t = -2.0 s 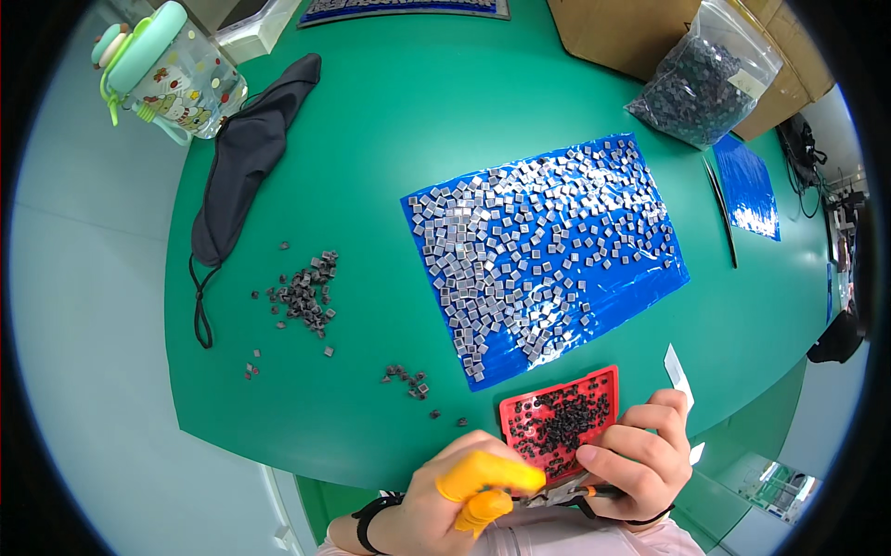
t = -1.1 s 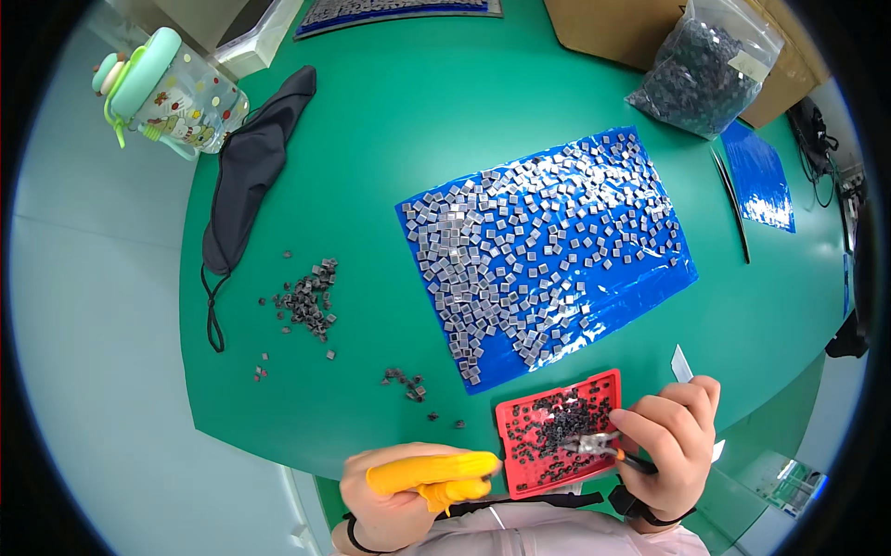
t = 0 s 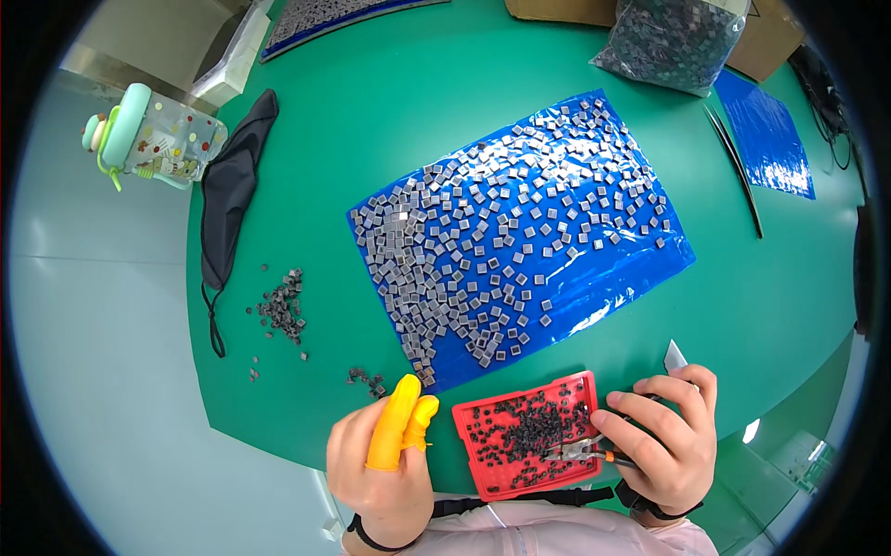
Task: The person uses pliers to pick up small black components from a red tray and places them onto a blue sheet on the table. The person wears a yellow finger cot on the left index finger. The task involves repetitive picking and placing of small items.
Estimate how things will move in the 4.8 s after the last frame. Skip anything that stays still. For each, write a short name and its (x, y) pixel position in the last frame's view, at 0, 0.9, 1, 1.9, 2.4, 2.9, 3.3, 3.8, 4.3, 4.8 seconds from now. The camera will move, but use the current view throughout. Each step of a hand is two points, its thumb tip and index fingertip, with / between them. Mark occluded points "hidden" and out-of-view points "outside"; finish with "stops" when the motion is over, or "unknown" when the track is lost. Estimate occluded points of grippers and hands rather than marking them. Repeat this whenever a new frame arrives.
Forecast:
orange-handled pliers: (601, 450) (599, 446) (601, 447) (602, 445) (602, 445) (603, 444) (609, 449) (590, 461) (542, 494) (544, 495)
small black component: (406, 414) (406, 414) (406, 414) (406, 414) (406, 414) (406, 414) (406, 414) (443, 455) (484, 494) (487, 498)
left hand: (403, 436)/(398, 400) (408, 419)/(392, 388) (405, 417)/(395, 386) (412, 407)/(377, 363) (420, 415)/(391, 378) (430, 415)/(411, 388) (377, 428)/(366, 409) (403, 444)/(390, 427) (449, 472)/(437, 435) (462, 481)/(448, 451)
right hand: (604, 449)/(603, 417) (610, 432)/(597, 414) (611, 433)/(598, 415) (609, 432)/(599, 414) (611, 433)/(600, 413) (612, 433)/(601, 412) (615, 446)/(614, 413) (596, 460)/(589, 425) (553, 483)/(536, 454) (551, 488)/(531, 456)

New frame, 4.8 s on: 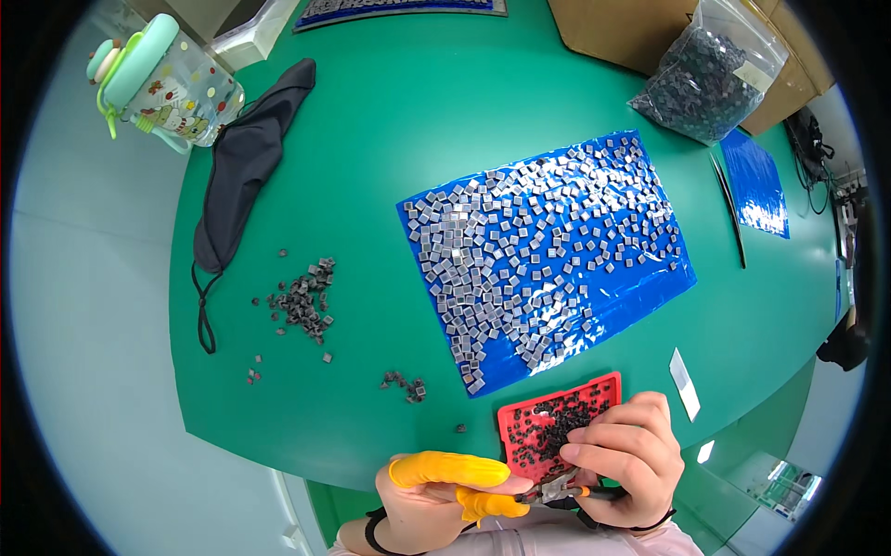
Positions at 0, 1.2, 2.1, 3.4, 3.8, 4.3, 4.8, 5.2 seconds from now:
orange-handled pliers: (576, 488) (587, 496) (595, 489) (589, 488) (606, 443) stops
small black component: (519, 498) (537, 504) hidden (527, 499) hidden hidden hidden hidden
left hand: (488, 484)/(473, 456) (524, 502)/(529, 486) (525, 500)/(522, 468) (513, 493)/(512, 473) (487, 465)/(482, 444) (435, 432)/(435, 397) (428, 436)/(450, 391) (454, 432)/(477, 392)
right hand: (574, 483)/(569, 451) (581, 483)/(587, 462) (588, 476)/(597, 449) (589, 474)/(590, 451) (615, 444)/(616, 413) (610, 439)/(614, 408) (613, 435)/(616, 409) (613, 426)/(607, 410)

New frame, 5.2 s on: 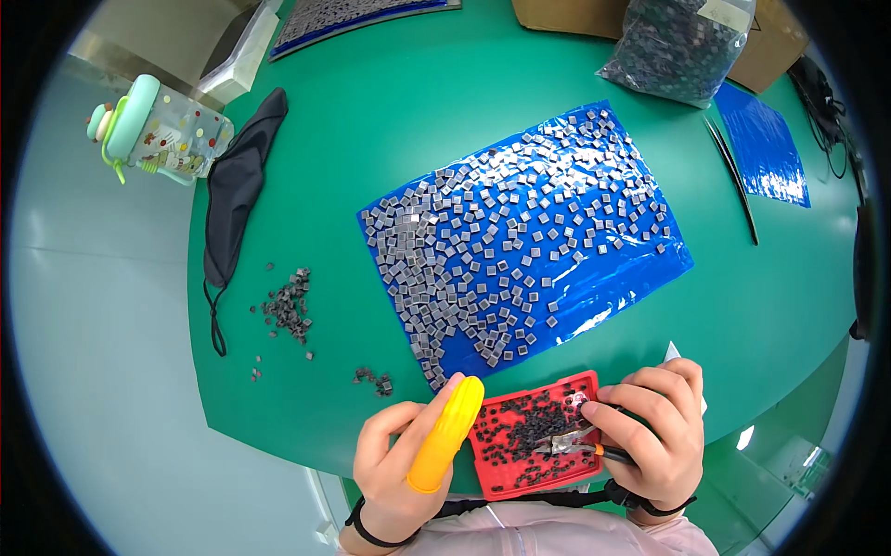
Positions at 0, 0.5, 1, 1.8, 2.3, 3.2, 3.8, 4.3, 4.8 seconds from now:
orange-handled pliers: (590, 445) (592, 443) (596, 440) (610, 425) (583, 468) (566, 489) (551, 491) (564, 481) (560, 489)
small black component: hidden hidden hidden hidden hidden (502, 493) (480, 494) (497, 482) (502, 488)
left hand: (434, 427)/(447, 389) (424, 420)/(423, 387) (432, 419)/(442, 388) (379, 408)/(367, 392) (461, 468)/(451, 451) (492, 497)/(481, 453) (469, 494)/(470, 473) (460, 481)/(469, 435) (493, 489)/(488, 465)
right hand: (603, 427)/(589, 411) (607, 427)/(592, 407) (607, 437)/(599, 406) (628, 428)/(621, 390) (593, 460)/(585, 428) (569, 476)/(559, 447) (556, 487)/(543, 454) (570, 473)/(563, 441) (560, 478)/(555, 448)

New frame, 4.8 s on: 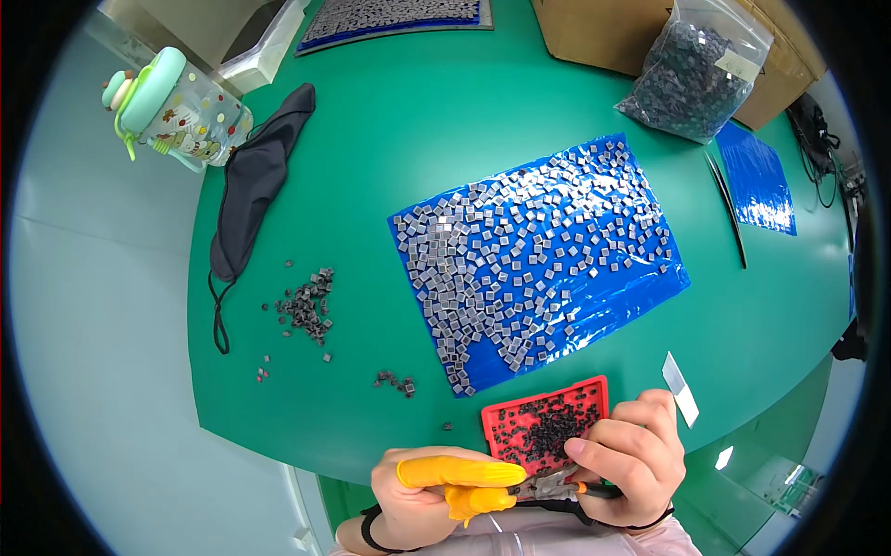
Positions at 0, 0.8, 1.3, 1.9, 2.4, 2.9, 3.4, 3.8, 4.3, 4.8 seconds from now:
orange-handled pliers: (574, 486) (609, 473) (602, 442) (616, 441) (615, 440) (617, 437) (615, 437) (614, 432) (616, 439) (586, 475)
small black component: (514, 489) (496, 485) hidden hidden hidden hidden hidden hidden hidden hidden
left hand: (505, 490)/(501, 467) (498, 486)/(490, 459) (401, 433)/(415, 399) (413, 405)/(437, 369) (413, 396)/(445, 357) (412, 409)/(457, 366) (358, 390)/(377, 355) (352, 398)/(347, 374) (412, 473)/(404, 461) (504, 479)/(483, 418)
right hand: (569, 479)/(572, 446) (607, 463)/(614, 428) (613, 435)/(610, 410) (620, 427)/(623, 409) (622, 425)/(624, 404) (618, 420)/(619, 403) (623, 422)/(622, 401) (625, 422)/(628, 397) (620, 423)/(619, 405) (589, 467)/(585, 436)

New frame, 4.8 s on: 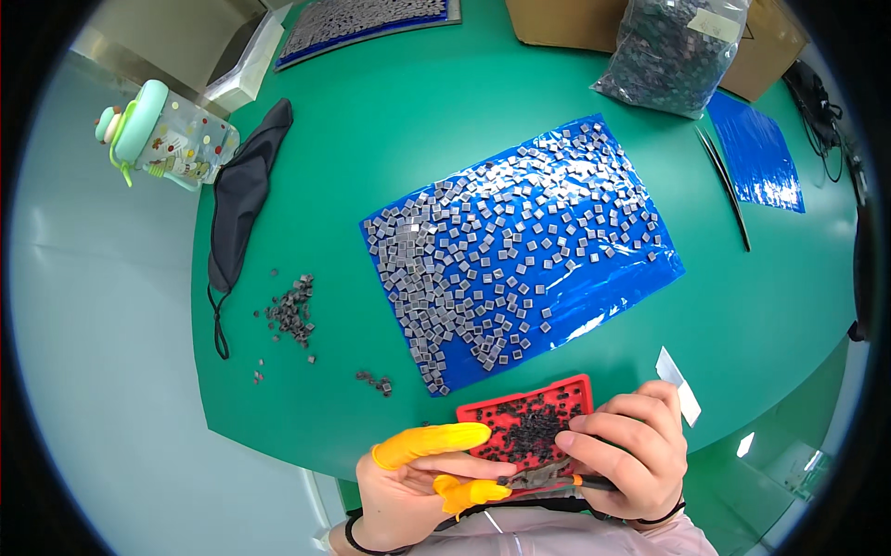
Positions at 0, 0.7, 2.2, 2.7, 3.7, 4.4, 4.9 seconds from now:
orange-handled pliers: (569, 478) (575, 483) (591, 480) (588, 432) (582, 431) (583, 438) (582, 439)
small black component: (503, 481) (516, 488) (484, 496) hidden hidden hidden hidden
left hand: (485, 480)/(463, 418) (513, 490)/(518, 464) (481, 490)/(482, 469) (389, 431)/(400, 393) (403, 423)/(416, 376) (413, 431)/(436, 389) (416, 434)/(441, 394)
right hand: (576, 468)/(565, 438) (577, 467)/(576, 441) (588, 465)/(593, 442) (608, 420)/(592, 405) (596, 425)/(584, 403) stops

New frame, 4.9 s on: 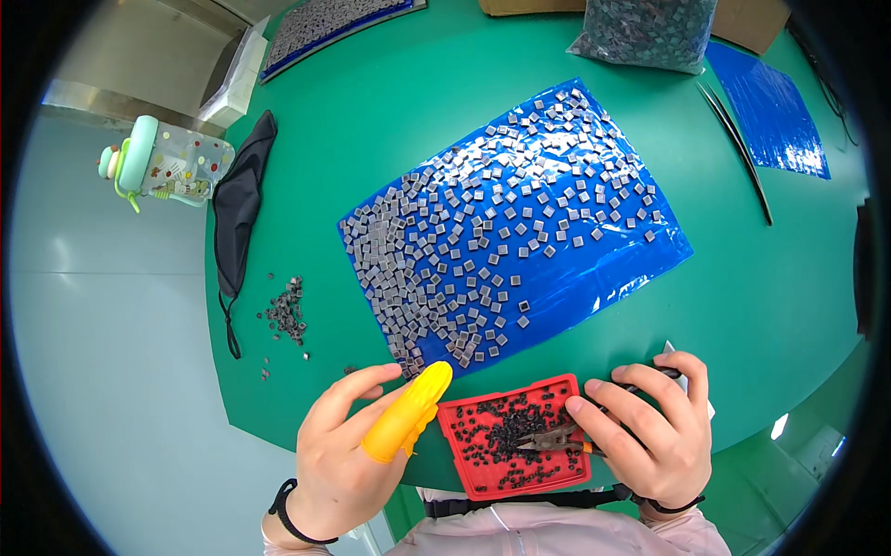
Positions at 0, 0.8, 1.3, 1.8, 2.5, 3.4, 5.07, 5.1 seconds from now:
orange-handled pliers: (578, 441) (578, 440) (581, 438) (584, 453) (540, 498) (550, 493) stops
small black component: hidden hidden (356, 370) (405, 425) (488, 499) hidden hidden hidden
left hand: (407, 428)/(424, 389) (324, 392)/(328, 362) (338, 387)/(340, 357) (341, 430)/(337, 414) (465, 475)/(460, 458) (462, 483)/(470, 455) (472, 491)/(475, 466) (473, 490)/(477, 464)
right hand: (594, 430)/(580, 407) (596, 422)/(579, 404) (599, 427)/(585, 403) (594, 440)/(583, 415) (549, 474)/(535, 456) (545, 472)/(547, 451) (562, 473)/(541, 448) (562, 473)/(541, 447)

